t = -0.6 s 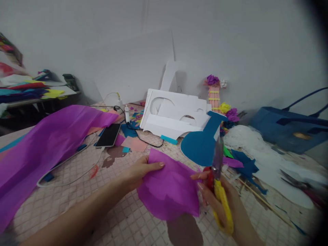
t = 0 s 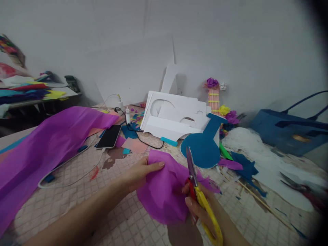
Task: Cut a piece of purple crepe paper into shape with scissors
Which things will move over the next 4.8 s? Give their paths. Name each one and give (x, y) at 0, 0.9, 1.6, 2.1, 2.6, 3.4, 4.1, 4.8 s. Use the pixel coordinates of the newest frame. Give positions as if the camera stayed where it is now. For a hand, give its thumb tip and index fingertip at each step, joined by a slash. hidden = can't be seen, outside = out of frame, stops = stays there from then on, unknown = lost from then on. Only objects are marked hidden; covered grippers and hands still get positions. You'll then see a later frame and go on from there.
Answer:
scissors with yellow and red handles: (195, 184) (200, 188) (195, 194) (196, 193) (201, 196) (204, 194) stops
left hand: (165, 164)/(166, 163) (168, 171)/(169, 166) (163, 159)/(162, 159) (168, 172)/(168, 165) (167, 174)/(169, 169) (165, 178)/(170, 169) stops
right hand: (183, 197)/(184, 194) (195, 198)/(188, 196) (195, 210)/(195, 200) (195, 205)/(196, 196) (200, 209)/(200, 198) (207, 209)/(206, 196) (208, 210)/(206, 194) (212, 208)/(207, 196)

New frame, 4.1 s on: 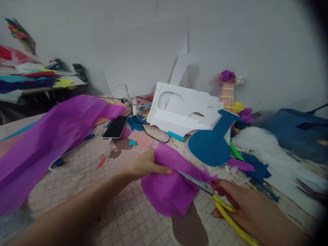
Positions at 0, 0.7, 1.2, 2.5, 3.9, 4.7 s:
small purple crepe paper piece: (171, 182) (171, 182) (170, 181) (169, 176) stops
scissors with yellow and red handles: (213, 193) (213, 192) (211, 191) (200, 156) (202, 187) (202, 186)
left hand: (173, 174)/(177, 166) (173, 175)/(178, 165) (173, 162)/(174, 161) (179, 159)/(176, 159) (175, 162)/(172, 158) (176, 163)/(173, 158)
right hand: (215, 208)/(214, 192) (219, 207)/(215, 194) (218, 210)/(213, 193) (198, 159)/(188, 163) (203, 200)/(204, 190) (201, 200)/(205, 190)

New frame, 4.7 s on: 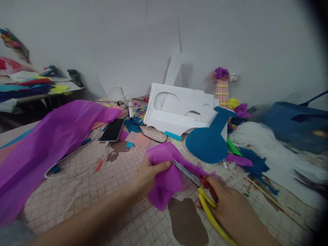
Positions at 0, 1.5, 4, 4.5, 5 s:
small purple crepe paper piece: (167, 174) (165, 175) (161, 176) stops
scissors with yellow and red handles: (200, 184) (199, 185) (189, 183) (191, 184) (192, 185)
right hand: (199, 198)/(203, 188) (197, 196)/(203, 188) (188, 195)/(191, 200) stops

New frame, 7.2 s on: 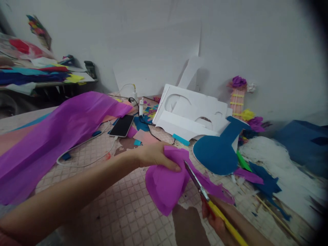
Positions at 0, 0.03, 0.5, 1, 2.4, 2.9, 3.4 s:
small purple crepe paper piece: (168, 180) (168, 180) (170, 180) (171, 178) (171, 179) (174, 181) (176, 183)
scissors with yellow and red handles: (207, 197) (206, 197) (207, 196) (228, 181) (210, 157) (213, 157) (215, 158)
left hand: (182, 172)/(185, 166) (182, 173)/(185, 167) (185, 155)/(181, 158) (184, 157)/(179, 159) (182, 154)/(179, 152) unknown
right hand: (215, 216)/(206, 215) (215, 216)/(206, 215) (214, 214)/(202, 207) (220, 193)/(215, 188) (194, 165)/(200, 164) unknown

